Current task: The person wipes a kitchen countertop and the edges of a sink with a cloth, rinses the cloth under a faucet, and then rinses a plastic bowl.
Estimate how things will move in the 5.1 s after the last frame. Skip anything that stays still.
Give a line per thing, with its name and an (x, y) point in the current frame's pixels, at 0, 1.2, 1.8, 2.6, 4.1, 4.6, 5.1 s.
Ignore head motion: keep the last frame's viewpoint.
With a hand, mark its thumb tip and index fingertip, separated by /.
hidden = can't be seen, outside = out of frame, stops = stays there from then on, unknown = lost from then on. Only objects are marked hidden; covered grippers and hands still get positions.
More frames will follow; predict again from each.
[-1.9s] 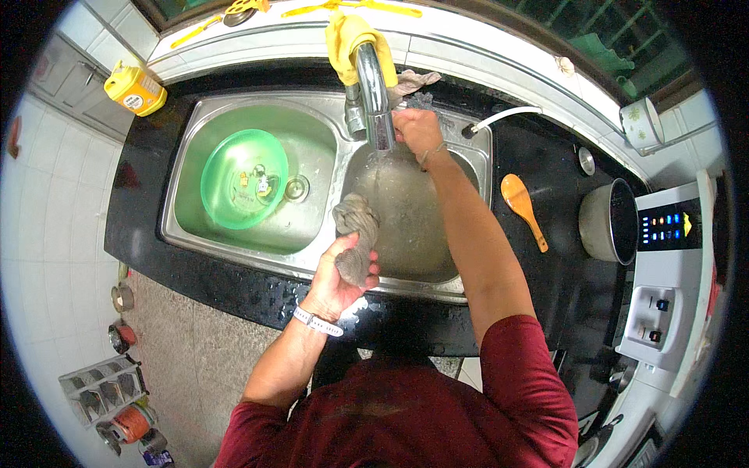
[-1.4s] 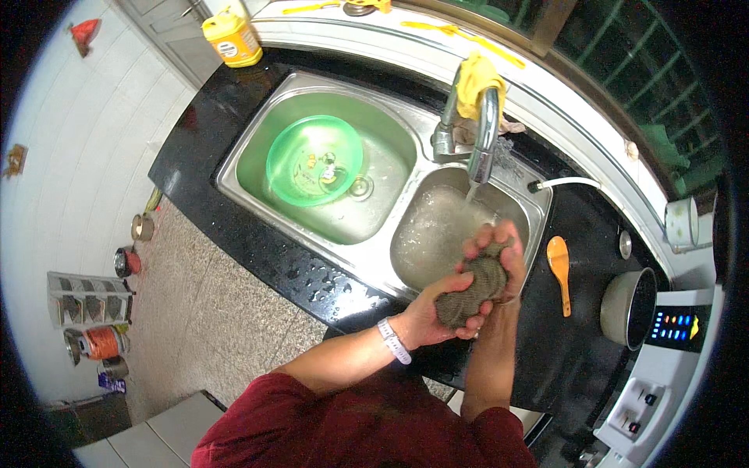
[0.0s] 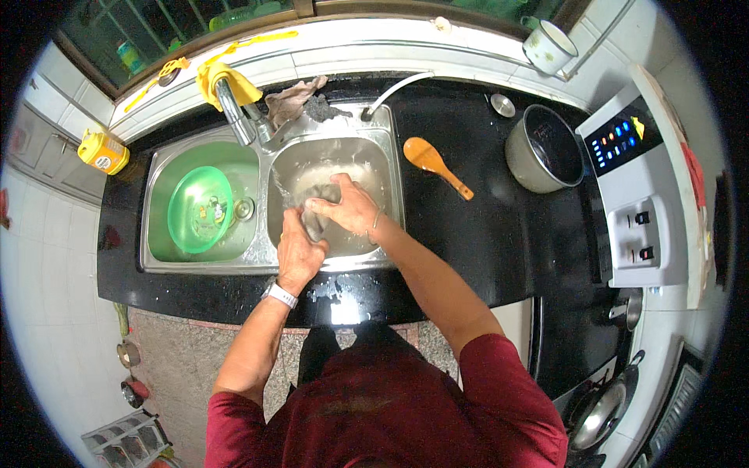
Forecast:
grey-brown cloth: (316, 214) (173, 398) (173, 387) (279, 370) (180, 288) (126, 272) (111, 245)
left hand: (322, 238)/(301, 210) (150, 390)/(142, 370) (158, 393)/(150, 381) (222, 367)/(226, 361) (180, 397)/(183, 397) (176, 396)/(178, 395) (156, 382)/(160, 383)
right hand: (316, 203)/(338, 177) (189, 408)/(170, 372) (167, 388)/(178, 380) (345, 367)/(341, 355) (169, 298)/(166, 273) (122, 304)/(113, 288) (104, 257)/(101, 245)

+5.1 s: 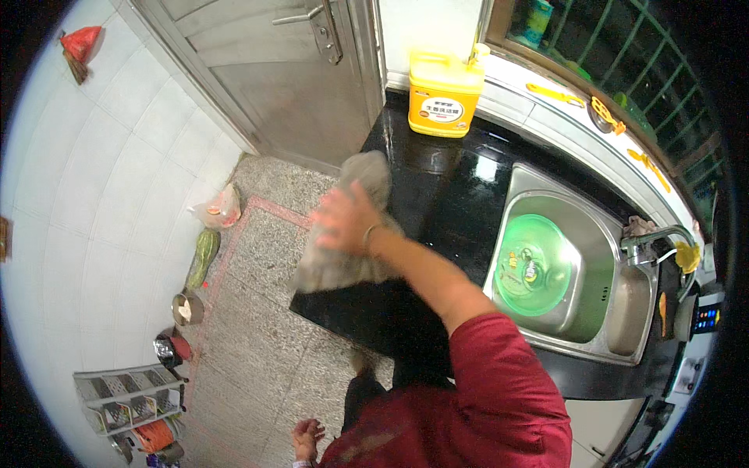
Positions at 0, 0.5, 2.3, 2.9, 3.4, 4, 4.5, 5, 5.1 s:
grey-brown cloth: (349, 228) (375, 234) (525, 164) (531, 157) (472, 163) (446, 185) (373, 251) (344, 251) (321, 307)
left hand: (313, 422)/(314, 422) (276, 375)/(279, 376) (271, 370)/(275, 371) (283, 380)/(287, 383) (267, 378)/(270, 379) (267, 371)/(270, 372) (277, 378)/(280, 380) (269, 371)/(272, 372) (269, 362)/(272, 363)
right hand: (324, 242)/(317, 215) (353, 253)/(346, 222) (556, 179)/(568, 172) (513, 160)/(522, 162) (471, 162)/(481, 146) (471, 192)/(476, 197) (366, 271)/(358, 242) (330, 264)/(333, 255) (312, 319)/(305, 300)

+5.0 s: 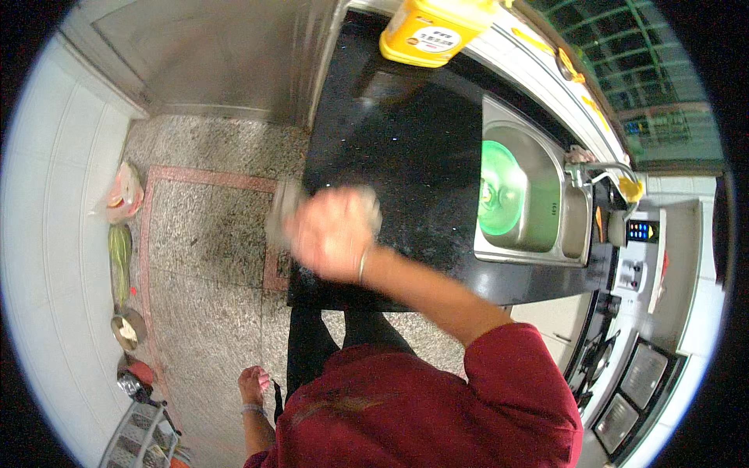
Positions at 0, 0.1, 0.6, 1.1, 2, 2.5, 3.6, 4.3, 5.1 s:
grey-brown cloth: (322, 215) (322, 293) (475, 112) (467, 210) (483, 253) (547, 266) (465, 147) (470, 103) (553, 139)
left hand: (256, 369)/(259, 368) (252, 359)/(254, 359) (257, 384)/(255, 377) (255, 358)/(256, 353) (283, 350)/(283, 350) (290, 358)/(290, 357) (248, 355)/(249, 354) (252, 364)/(255, 364) (334, 367)/(335, 366)
right hand: (310, 235)/(308, 224) (316, 310)/(302, 293) (477, 106)/(485, 105) (472, 198)/(467, 201) (476, 248)/(470, 243) (548, 245)/(551, 248) (459, 158)/(470, 148) (466, 102)/(475, 91) (545, 139)/(551, 135)

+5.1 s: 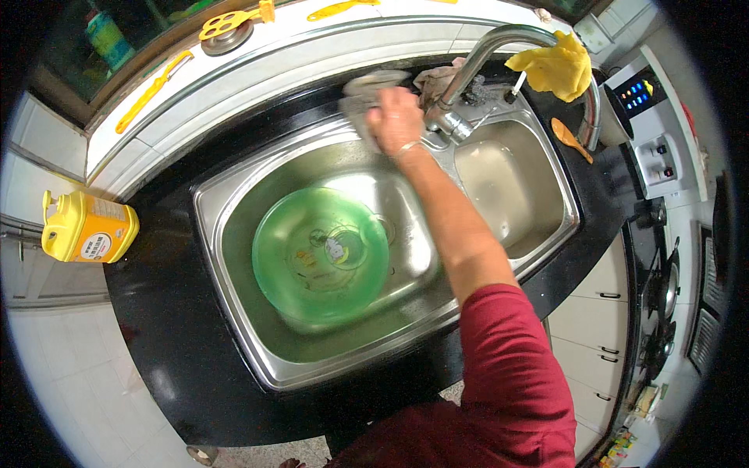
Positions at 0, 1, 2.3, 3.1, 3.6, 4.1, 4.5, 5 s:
grey-brown cloth: (374, 105) (178, 235) (541, 291) (559, 287) (558, 290) (606, 266) (614, 220) (658, 225)
green plastic bowl: (321, 254) (321, 254) (321, 254) (308, 247) (304, 245) (275, 264) (410, 267) (469, 260)
left hand: (291, 463)/(295, 461) (312, 465)/(315, 464) (257, 465)/(259, 461) (291, 293)/(286, 292) (288, 292)/(287, 289) (293, 346)/(281, 317) (412, 355)/(388, 328) (468, 337)/(448, 313)
right hand: (361, 117)/(368, 102) (206, 213)/(220, 203) (510, 264)/(515, 256) (504, 275)/(514, 264) (504, 272)/(513, 261) (543, 236)/(540, 226) (587, 204)/(588, 196) (545, 152)/(539, 129)

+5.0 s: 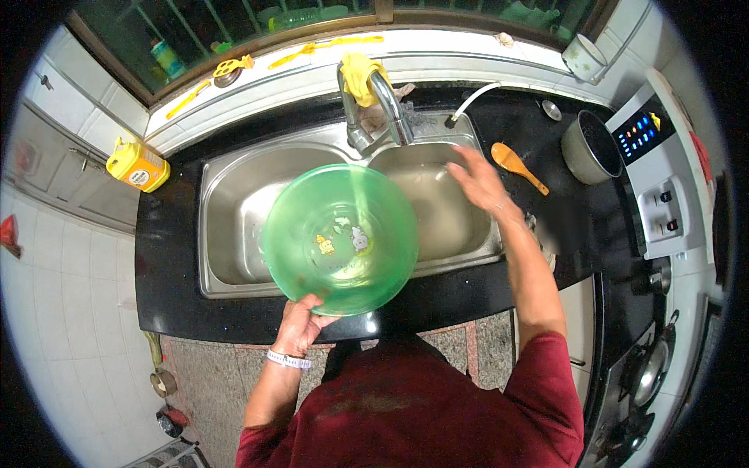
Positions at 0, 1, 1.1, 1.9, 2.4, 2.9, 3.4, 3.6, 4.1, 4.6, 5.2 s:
green plastic bowl: (341, 240) (360, 201) (362, 202) (395, 210) (422, 212) (416, 216) (439, 225) (442, 218) (419, 196) (401, 200) (415, 200)
pale pink dishcloth: (380, 111) (380, 111) (380, 111) (380, 111) (380, 111) (380, 111) (380, 111) (380, 111) (380, 111) (380, 111) (398, 94)
left hand: (322, 300)/(323, 281) (337, 263)/(322, 243) (338, 262)/(322, 241) (359, 249)/(356, 227) (382, 245)/(387, 232) (382, 244)/(386, 232) (390, 246)/(391, 240) (415, 248)/(408, 226) (387, 210)/(395, 204) (391, 212)/(398, 215) (409, 235)/(412, 231)
right hand: (452, 167)/(457, 148) (374, 290)/(364, 258) (383, 281)/(374, 250) (430, 261)/(416, 253) (404, 263)/(395, 256) (435, 218)/(436, 214) (491, 200)/(491, 201) (485, 186)/(486, 193) (388, 229)/(385, 200) (429, 199)/(430, 189) (385, 114)/(386, 85)

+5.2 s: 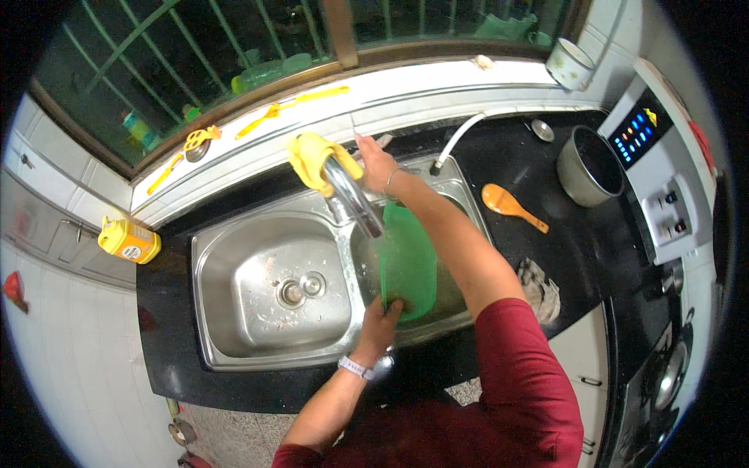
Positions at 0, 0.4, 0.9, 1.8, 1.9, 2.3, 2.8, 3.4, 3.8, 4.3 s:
green plastic bowl: (406, 262) (406, 264) (402, 263) (378, 278) (371, 283) (380, 293) (377, 292) (388, 292) (375, 291) (396, 287)
pale pink dishcloth: (377, 145) (374, 167) (403, 267) (410, 257) (390, 266) (404, 251) (431, 298) (399, 308) (424, 313) (430, 295)
left hand: (402, 302)/(405, 296) (399, 301)/(404, 298) (394, 290)/(397, 276) (369, 292)/(375, 278) (351, 300)/(356, 287) (333, 309)/(341, 300) (322, 305)/(336, 302) (344, 308)/(355, 299) (334, 302)/(344, 303) (349, 300)/(360, 296)
right hand: (364, 170)/(362, 138) (392, 153)/(388, 147) (395, 293)/(388, 277) (402, 255)/(392, 240) (376, 276)/(368, 251) (397, 252)/(395, 245) (403, 242)/(405, 233) (340, 289)/(337, 271) (415, 253)/(424, 233) (402, 245)/(400, 231)

